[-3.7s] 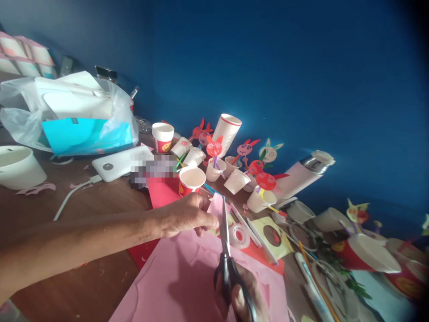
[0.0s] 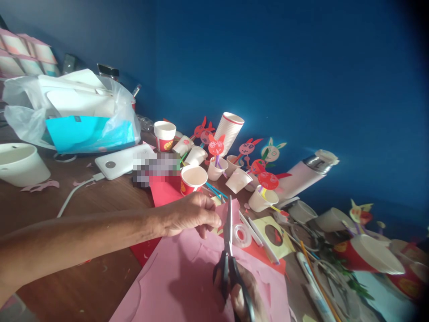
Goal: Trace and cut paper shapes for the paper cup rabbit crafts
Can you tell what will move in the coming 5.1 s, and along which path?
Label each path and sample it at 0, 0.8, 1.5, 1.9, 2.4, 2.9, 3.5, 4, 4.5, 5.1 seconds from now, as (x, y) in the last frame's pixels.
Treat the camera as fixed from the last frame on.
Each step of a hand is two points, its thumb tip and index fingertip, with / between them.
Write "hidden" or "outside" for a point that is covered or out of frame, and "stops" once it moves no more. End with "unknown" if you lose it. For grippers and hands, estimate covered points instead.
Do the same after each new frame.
left hand: (223, 223)/(217, 224) (223, 226)/(217, 227) (224, 227)/(217, 227) (223, 226)/(217, 226) (220, 225)/(214, 229) (221, 228)/(218, 228) (221, 229)/(214, 230) (221, 228)/(214, 229) (231, 227)/(219, 230) (223, 227)/(216, 229)

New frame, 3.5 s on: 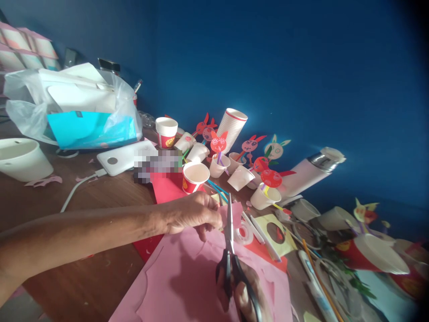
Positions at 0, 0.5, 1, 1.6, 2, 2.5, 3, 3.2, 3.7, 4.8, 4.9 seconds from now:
left hand: (224, 226)/(217, 227) (223, 225)/(216, 226) (234, 224)/(221, 227) (226, 225)/(219, 226) (225, 225)/(218, 225) (223, 224)/(218, 227) (229, 219)/(221, 224) (224, 220)/(217, 223) (221, 222)/(217, 225) (226, 218)/(221, 221) (224, 219)/(220, 221)

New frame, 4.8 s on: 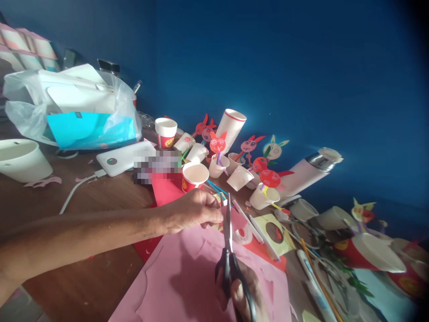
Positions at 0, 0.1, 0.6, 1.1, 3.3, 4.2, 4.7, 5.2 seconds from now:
right hand: (235, 285)/(218, 286) (233, 286)/(217, 287) (233, 284)/(219, 294) (237, 284)/(219, 294) (233, 282)/(207, 282) (233, 283)/(213, 282) (233, 281)/(211, 289) (223, 274)/(215, 259)

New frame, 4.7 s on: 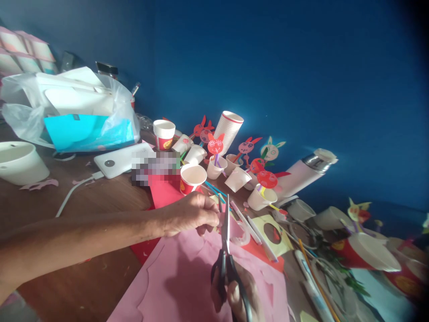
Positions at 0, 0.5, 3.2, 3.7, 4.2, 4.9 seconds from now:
left hand: (220, 221)/(217, 225) (220, 221)/(213, 224) (226, 227)/(213, 228) (227, 227)/(214, 228) (227, 228)/(213, 227) (223, 226)/(216, 227)
right hand: (230, 282)/(209, 290) (220, 275)/(213, 260) unknown

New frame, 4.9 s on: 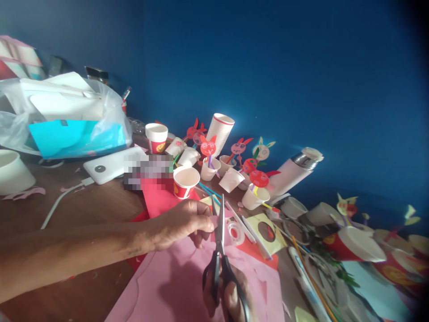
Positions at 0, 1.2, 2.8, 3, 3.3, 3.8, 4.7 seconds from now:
black-handled scissors: (220, 251) hidden hidden (217, 253) (217, 253) (217, 254) (235, 238)
small pink paper piece: (217, 224) (220, 215) (221, 213) (221, 213) (220, 213) (219, 214) (208, 215)
left hand: (215, 227)/(208, 228) (212, 228)/(208, 233) (211, 225)/(207, 226) (210, 226)/(206, 227) (208, 226)/(205, 227) (206, 225)/(202, 226) (212, 219)/(205, 223)

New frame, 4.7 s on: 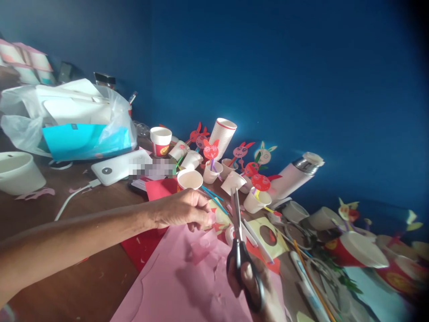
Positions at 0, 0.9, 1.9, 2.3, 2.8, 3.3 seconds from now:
black-handled scissors: (239, 241) (240, 269) (259, 259) (261, 250) (267, 250) (293, 244)
right hand: (244, 266)/(237, 286) (259, 288)/(256, 275) (269, 274)/(266, 264) (268, 266)/(266, 259) (274, 265)/(272, 257) (293, 260)/(293, 250)

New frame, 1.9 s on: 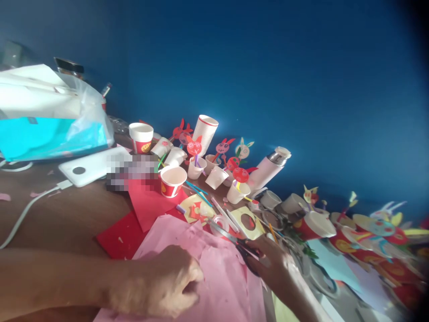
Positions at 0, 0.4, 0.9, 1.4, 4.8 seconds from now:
black-handled scissors: (240, 243) (242, 235) (246, 234) (267, 226) (243, 260)
large pink paper sheet: (196, 273) (196, 273) (196, 273) (196, 273) (186, 287)
right hand: (248, 254)/(245, 246) (247, 247)/(246, 242) (252, 245)/(251, 239) (267, 239)/(267, 232) (262, 272)/(254, 260)

